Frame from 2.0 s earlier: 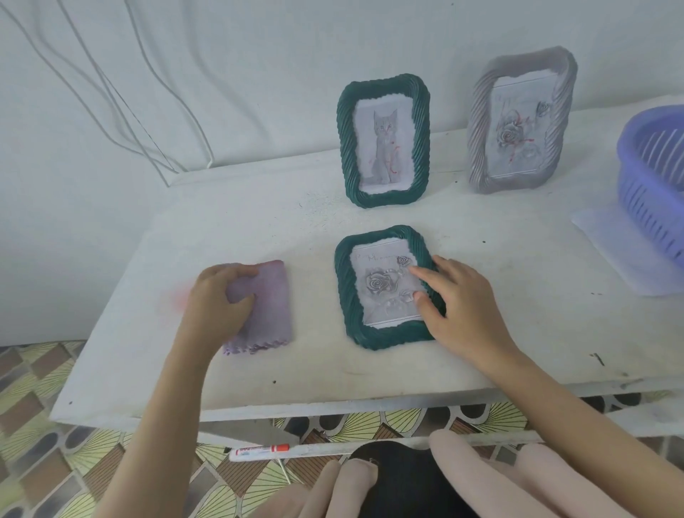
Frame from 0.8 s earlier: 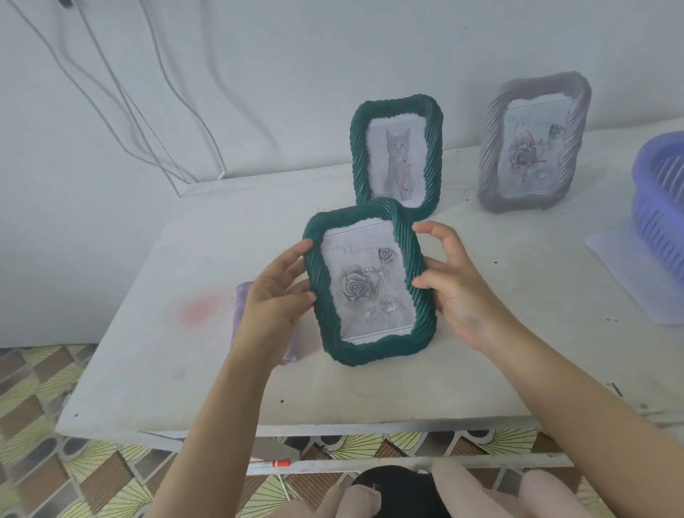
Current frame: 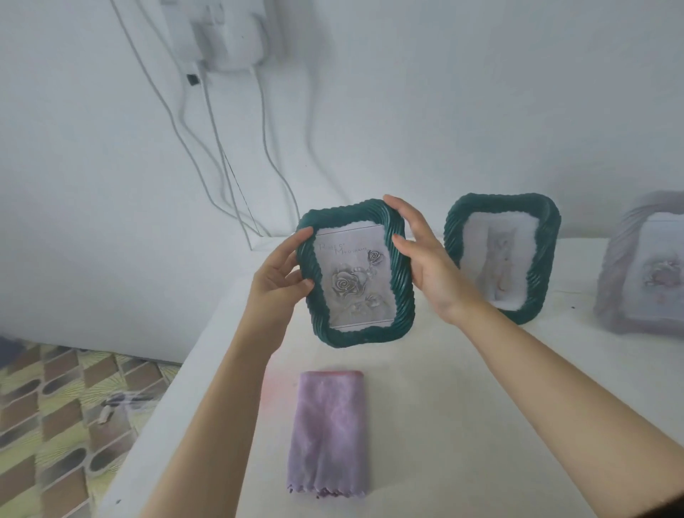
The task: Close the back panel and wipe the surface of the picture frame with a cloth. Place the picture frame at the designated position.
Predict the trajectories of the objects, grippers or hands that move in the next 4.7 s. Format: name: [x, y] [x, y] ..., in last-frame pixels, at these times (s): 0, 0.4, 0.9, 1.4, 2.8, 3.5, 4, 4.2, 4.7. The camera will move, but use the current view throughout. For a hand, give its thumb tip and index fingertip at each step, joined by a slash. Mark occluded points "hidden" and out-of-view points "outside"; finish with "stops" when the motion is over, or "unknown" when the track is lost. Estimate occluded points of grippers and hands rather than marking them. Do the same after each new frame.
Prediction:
green picture frame: [500, 257] [500, 257] [500, 257] [500, 257] [500, 364] [511, 445] [517, 453] stops
brown cardboard back panel: hidden hidden hidden hidden [510, 365] [515, 442] [521, 455] [522, 457] [518, 452]
left hand: [311, 287]/[314, 234] [312, 282]/[316, 234] [315, 281]/[323, 233] [420, 290]/[446, 245] [470, 313]/[471, 273] [443, 385]/[460, 366] [513, 456]/[465, 362] [524, 512]/[472, 371] outside/[459, 361]
right hand: [390, 240]/[378, 200] [383, 234]/[367, 205] [386, 241]/[381, 207] [540, 283]/[558, 242] [608, 381]/[613, 347] [573, 441]/[582, 388] [547, 440]/[573, 377] [542, 496]/[562, 372] [535, 476]/[537, 371]

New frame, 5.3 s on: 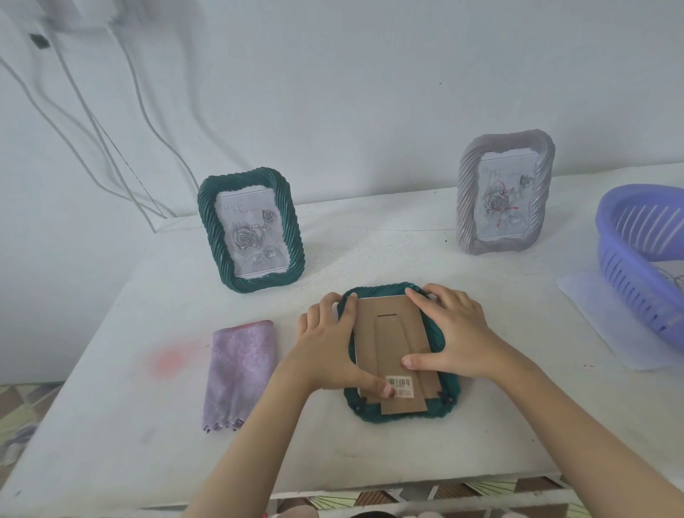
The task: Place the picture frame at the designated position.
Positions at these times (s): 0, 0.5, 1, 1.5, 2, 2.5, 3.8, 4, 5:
brown cardboard back panel: [394, 349] [394, 348] [394, 347] [395, 348] [394, 350] [395, 348] [396, 337] [394, 338] [358, 242]
left hand: [396, 387]/[357, 286] [396, 393]/[358, 296] [390, 390]/[363, 318] [369, 420]/[368, 397] [369, 416]/[373, 406] [404, 399]/[364, 328] [404, 404]/[384, 325] [398, 389]/[393, 342] [350, 253]/[345, 228]
right hand: [405, 362]/[405, 285] [406, 363]/[411, 286] [420, 368]/[422, 307] [446, 417]/[437, 393] [446, 414]/[433, 403] [441, 363]/[428, 327] [431, 351]/[422, 326] [431, 353]/[420, 333] [442, 348]/[427, 334]

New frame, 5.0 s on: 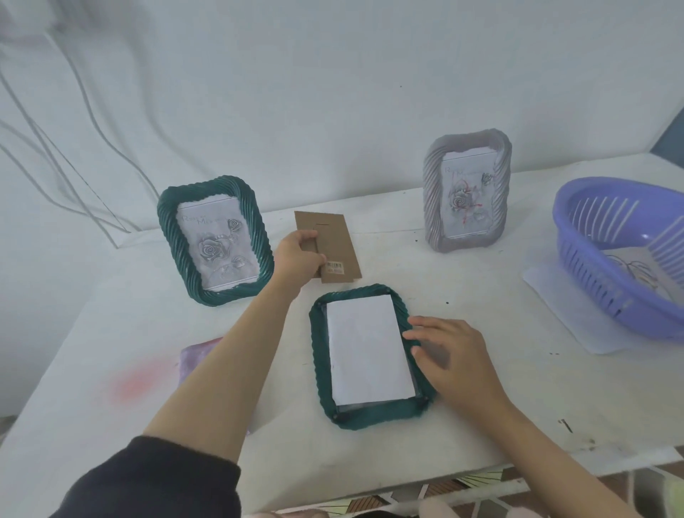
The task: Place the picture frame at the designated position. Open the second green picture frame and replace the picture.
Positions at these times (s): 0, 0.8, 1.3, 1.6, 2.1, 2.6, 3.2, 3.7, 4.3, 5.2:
cat picture with white back: [369, 349] [371, 346] [405, 314] [463, 292] [566, 288] [586, 303] hidden hidden hidden hidden
leaf drawing with white back: [639, 272] [639, 272] [639, 272] [639, 272] [639, 272] [639, 272] [639, 272] [647, 278] outside [463, 300]
purple plastic basket: [631, 256] [631, 256] [631, 256] outside outside outside [670, 263] [624, 256] stops
left hand: [321, 259]/[315, 233] [330, 349]/[330, 313] [365, 319]/[377, 307] [417, 298]/[434, 279] [527, 301]/[533, 278] [568, 311]/[564, 291] [584, 283]/[570, 258] [679, 297]/[654, 241] [679, 250]/outside [430, 297]/[436, 272]
right hand: [415, 348]/[400, 335] [391, 349]/[389, 331] [437, 315]/[436, 307] [595, 278]/[581, 270] outside/[676, 247] [682, 273]/[658, 259] outside/[662, 263] [676, 321]/[675, 280] outside [496, 299]/[503, 280]

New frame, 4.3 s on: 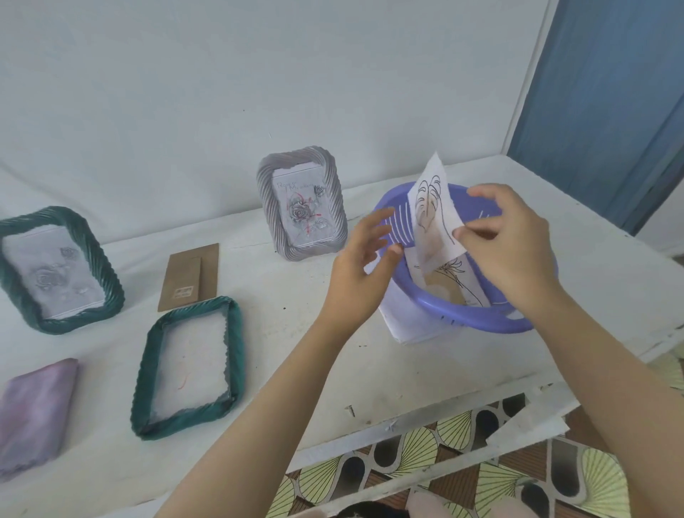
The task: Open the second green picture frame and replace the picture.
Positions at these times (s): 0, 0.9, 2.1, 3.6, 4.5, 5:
brown cardboard back panel: [190, 277] [190, 277] [190, 277] [190, 274] [165, 296] [180, 343]
leaf drawing with white back: [434, 214] [240, 306] [192, 363] stops
left hand: [400, 246]/[400, 211] [213, 307]/[208, 284] [156, 369]/[158, 345] [183, 299]/[150, 286] [144, 323]/[133, 307] [162, 386]/[130, 329]
right hand: [462, 226]/[465, 193] [273, 303]/[261, 285] [221, 350]/[211, 329] [214, 350]/[215, 328] [217, 333]/[213, 310] [197, 329]/[205, 298]

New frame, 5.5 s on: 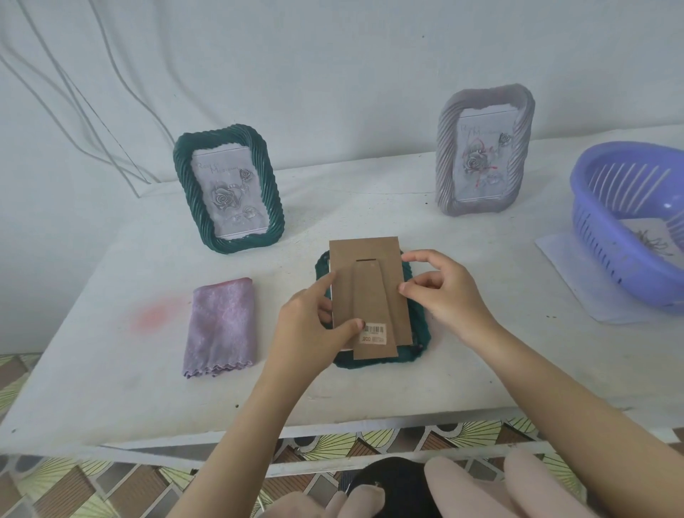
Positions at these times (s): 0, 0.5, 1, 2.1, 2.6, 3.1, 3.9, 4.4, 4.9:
left hand: [360, 313]/[335, 259] [360, 312]/[338, 277] [363, 321]/[336, 286] [365, 335]/[330, 245] [362, 332]/[338, 251] [369, 332]/[362, 266] [347, 354]/[371, 311] [342, 342]/[363, 310] [353, 323]/[362, 309]
right hand: [399, 283]/[400, 257] [398, 288]/[394, 263] [395, 294]/[391, 266] [390, 302]/[385, 237] [391, 301]/[382, 244] [392, 300]/[382, 262] [407, 347]/[390, 301] [407, 339]/[392, 305] [412, 305]/[398, 281]

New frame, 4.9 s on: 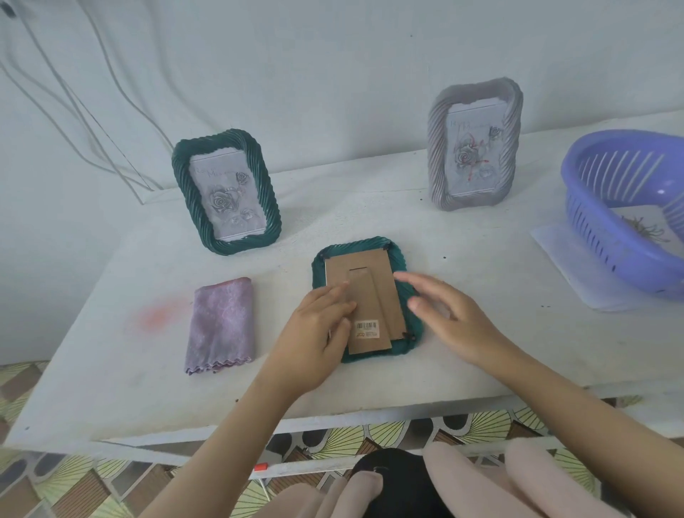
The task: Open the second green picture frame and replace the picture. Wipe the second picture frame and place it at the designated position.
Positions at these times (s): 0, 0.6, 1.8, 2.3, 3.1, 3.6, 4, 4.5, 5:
purple cloth: [221, 325] [221, 325] [221, 325] [234, 327] [366, 285] [369, 293] [357, 275] [374, 302] [371, 315]
green picture frame: [366, 298] [339, 262] [366, 297] [366, 297] [366, 297] [359, 293] stops
leaf drawing with white back: hidden hidden [366, 290] [366, 290] [352, 284] [343, 280] [340, 301] [358, 289] [360, 289]
left hand: [346, 316]/[356, 304] [334, 248]/[340, 208] [299, 301]/[305, 283] [228, 316]/[214, 286] [346, 273]/[346, 251] [359, 347]/[329, 270] [357, 350]/[326, 269] stops
right hand: [403, 298]/[389, 275] [411, 253]/[396, 241] [407, 287]/[392, 250] [406, 289]/[390, 253] [379, 276]/[382, 221] [356, 312]/[354, 266] [342, 297]/[344, 249] [376, 317]/[360, 287] [372, 334]/[355, 302]

